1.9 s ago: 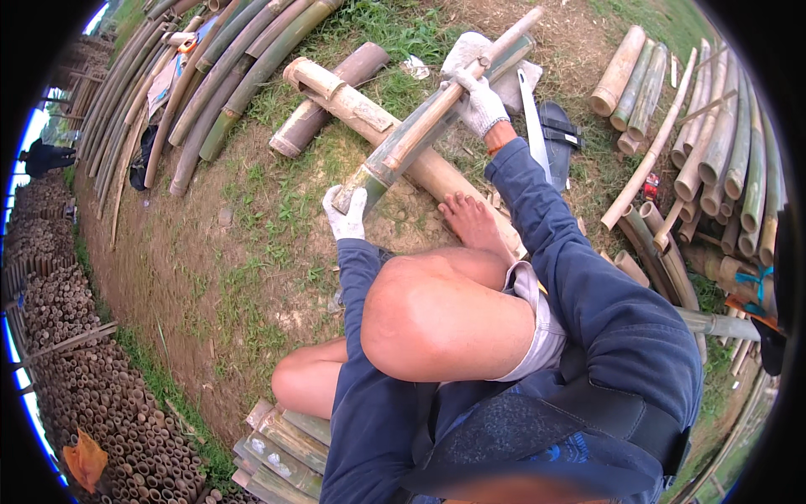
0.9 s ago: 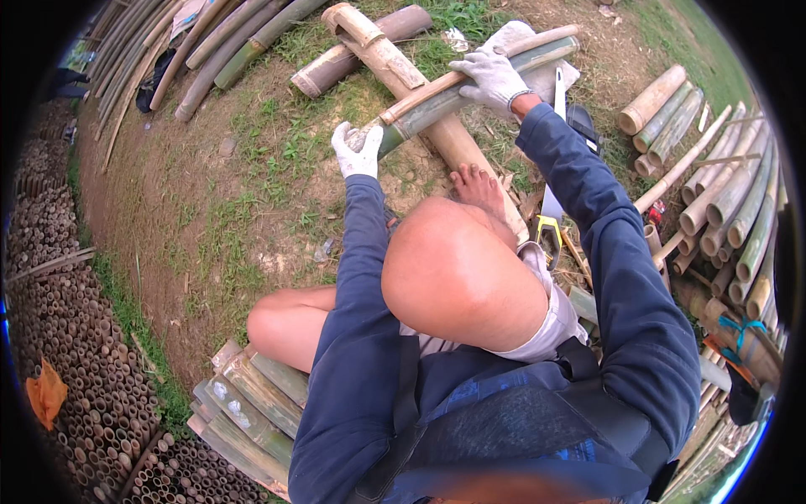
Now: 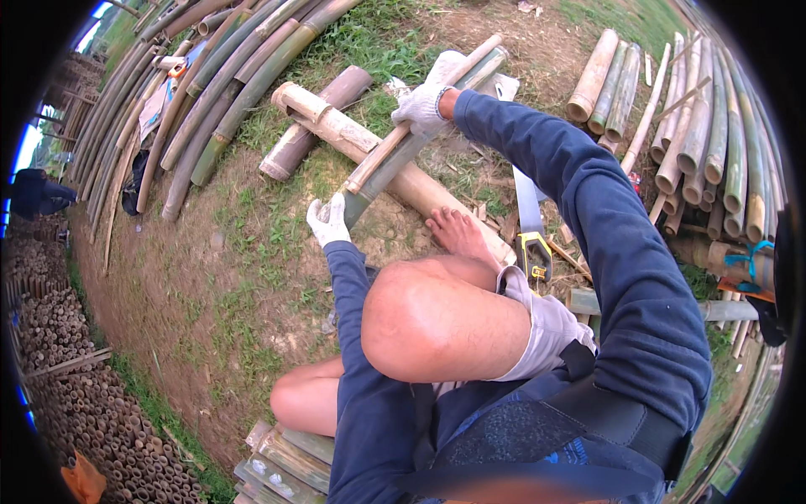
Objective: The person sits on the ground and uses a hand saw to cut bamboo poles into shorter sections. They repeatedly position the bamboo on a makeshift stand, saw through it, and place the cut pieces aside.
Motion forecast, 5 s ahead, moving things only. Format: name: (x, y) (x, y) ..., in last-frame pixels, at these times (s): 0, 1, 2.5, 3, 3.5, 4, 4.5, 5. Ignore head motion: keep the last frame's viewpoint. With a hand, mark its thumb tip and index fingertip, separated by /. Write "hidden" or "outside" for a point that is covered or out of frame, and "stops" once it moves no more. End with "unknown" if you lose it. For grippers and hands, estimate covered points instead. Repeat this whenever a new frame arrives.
thick green bamboo pole: (416, 141) (399, 149) (407, 144) (407, 144) (400, 137) (396, 143) (399, 142) (403, 139)
left hand: (338, 196)/(315, 201) (330, 179)/(317, 187) (307, 196)/(319, 191) (299, 197)/(305, 195) (318, 184)/(306, 187) (316, 179)/(318, 189) (314, 176)/(319, 184) (308, 178)/(321, 189)
right hand: (416, 131)/(400, 123) (394, 134)/(387, 126) (394, 139)/(376, 136) (390, 139)/(372, 137) (393, 131)/(372, 128) (396, 135)/(373, 133) (390, 136)/(368, 131) (387, 138)/(369, 137)

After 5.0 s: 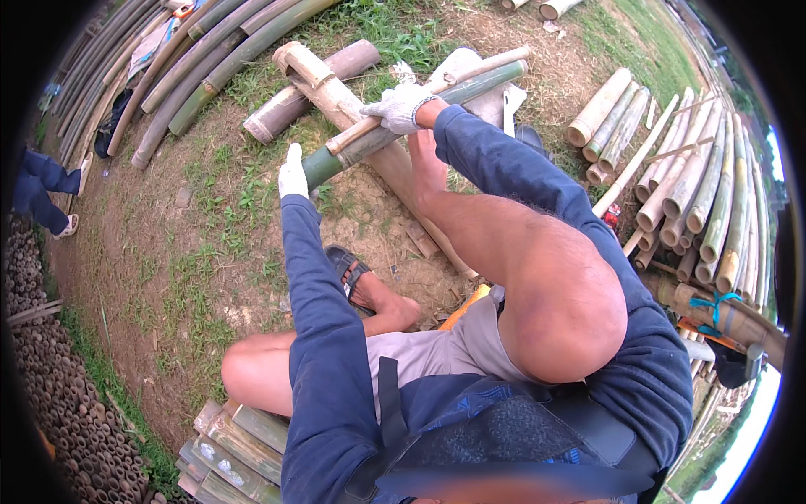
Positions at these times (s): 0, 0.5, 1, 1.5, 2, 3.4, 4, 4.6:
thick green bamboo pole: (401, 123) (403, 124) (398, 125) (396, 127) (418, 118) (415, 117) (408, 120) (402, 119)
hand saw with yellow and black handle: (510, 121) (510, 121) (510, 121) (510, 121) (510, 121) (396, 163) (389, 221) (384, 209)
right hand: (386, 119)/(366, 114) (386, 118)/(365, 108) (383, 119)/(365, 112) (411, 101)/(403, 75) (433, 92)/(431, 79) (485, 242)/(492, 198) (417, 301)/(432, 256) (424, 296)/(435, 250)

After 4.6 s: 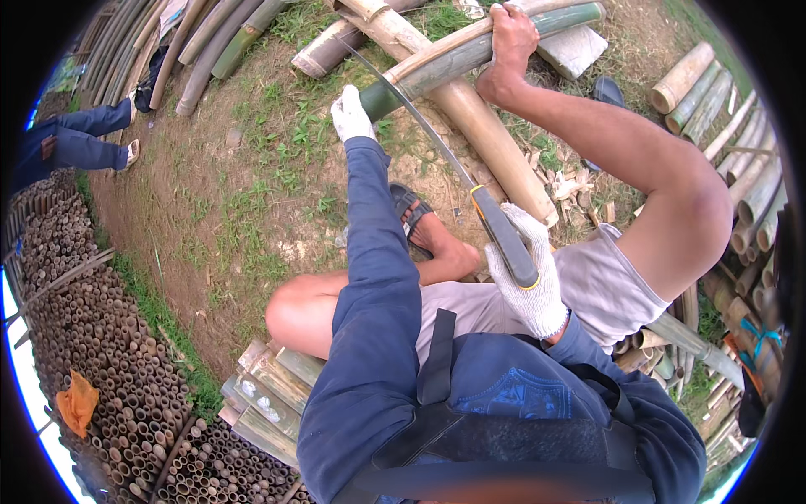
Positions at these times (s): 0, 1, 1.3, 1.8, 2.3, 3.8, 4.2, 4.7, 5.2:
thick green bamboo pole: (469, 55) (481, 41) (481, 41) (481, 41) (474, 44) stops
thin tan bamboo strip: (479, 29) outside outside outside (482, 6) stops
hand saw with yellow and black handle: (447, 154) (466, 85) (473, 85) (489, 87) (446, 107) (427, 120) (393, 89) (446, 150) (484, 196)
left hand: (344, 85)/(345, 91) (367, 53)/(349, 51) (373, 61)/(340, 42) (409, 22)/(382, 20) (402, 127)/(372, 90) (392, 123)/(366, 98) stops
right hand: (482, 254)/(500, 206) (509, 188)/(540, 145) (515, 182)/(547, 140) (526, 190)/(565, 147) (490, 188)/(516, 143) (489, 198)/(492, 159) (441, 154)/(441, 116) (498, 219)/(502, 178) (537, 282)/(545, 251)

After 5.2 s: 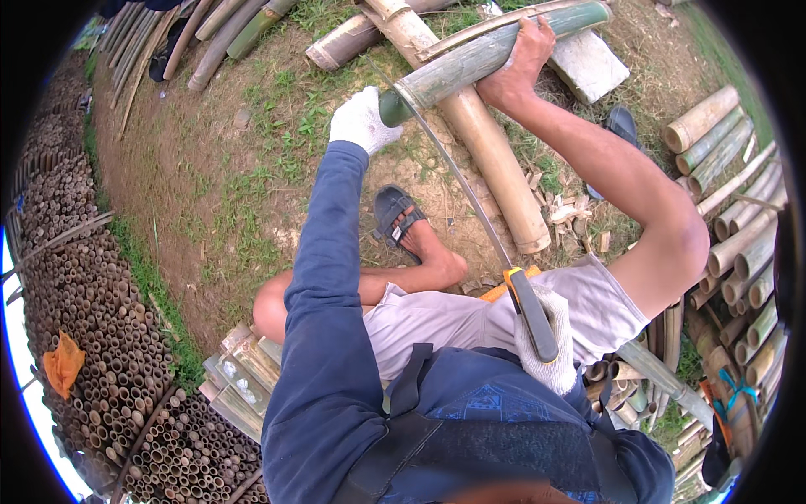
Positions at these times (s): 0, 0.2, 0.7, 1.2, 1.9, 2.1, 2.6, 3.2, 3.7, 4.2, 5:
hand saw with yellow and black handle: (479, 212) (427, 128) (479, 209) (483, 217) (458, 175) (395, 88) (418, 114) (408, 104) (467, 183) (487, 221) (439, 144)
right hand: (514, 308)/(526, 280) (470, 206)/(478, 170) (514, 296)/(524, 266) (516, 306)/(525, 276) (491, 257)/(500, 219) (437, 170)/(444, 136) (464, 190)/(470, 154) (454, 183)/(460, 147) (510, 255)/(513, 225) (522, 317)/(530, 284) (475, 223)/(480, 186)

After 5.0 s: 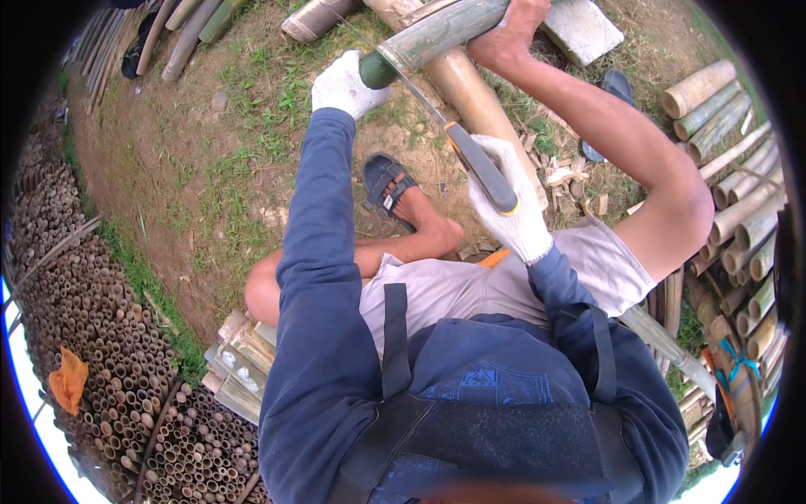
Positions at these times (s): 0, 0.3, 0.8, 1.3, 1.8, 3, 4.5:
thick green bamboo pole: (466, 19) (465, 20) (456, 30) (468, 17) (458, 24) (457, 26) (433, 40)
hand saw with yellow and black handle: (428, 106) (452, 141) (406, 83) (389, 63) (452, 135) (445, 129) (453, 143)
right hand: (471, 187)/(475, 148) (492, 230)/(499, 193) (442, 160)/(451, 123) (446, 143)/(451, 108) (491, 209)/(497, 174) (479, 199)/(481, 160) (488, 223)/(494, 185)

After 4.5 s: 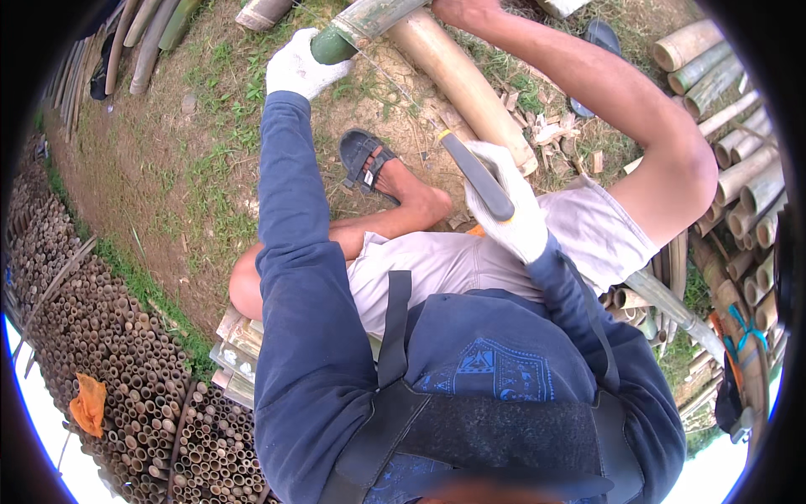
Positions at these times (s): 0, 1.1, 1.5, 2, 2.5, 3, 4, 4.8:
thick green bamboo pole: (393, 6) outside outside outside outside outside outside outside
hand saw with yellow and black handle: (422, 111) (372, 64) (411, 98) (447, 141) (402, 92) (404, 93) (384, 84) (384, 84)
short green bamboo offcut: hidden hidden hidden (330, 47) (314, 75) (376, 109) (690, 342) (642, 384)
left hand: (353, 62)/(318, 34) (353, 62)/(316, 35) (354, 62)/(318, 34) (353, 65)/(321, 36) (345, 79)/(299, 65) (392, 84)/(392, 76) (349, 33)/(331, 24) (412, 66)/(376, 43)
right hand: (470, 192)/(471, 151) (422, 140)/(425, 101) (458, 166)/(458, 131) (485, 215)/(488, 176) (447, 161)/(429, 127) (439, 131)/(449, 107) (703, 319)/(707, 287) (600, 245)/(615, 239)

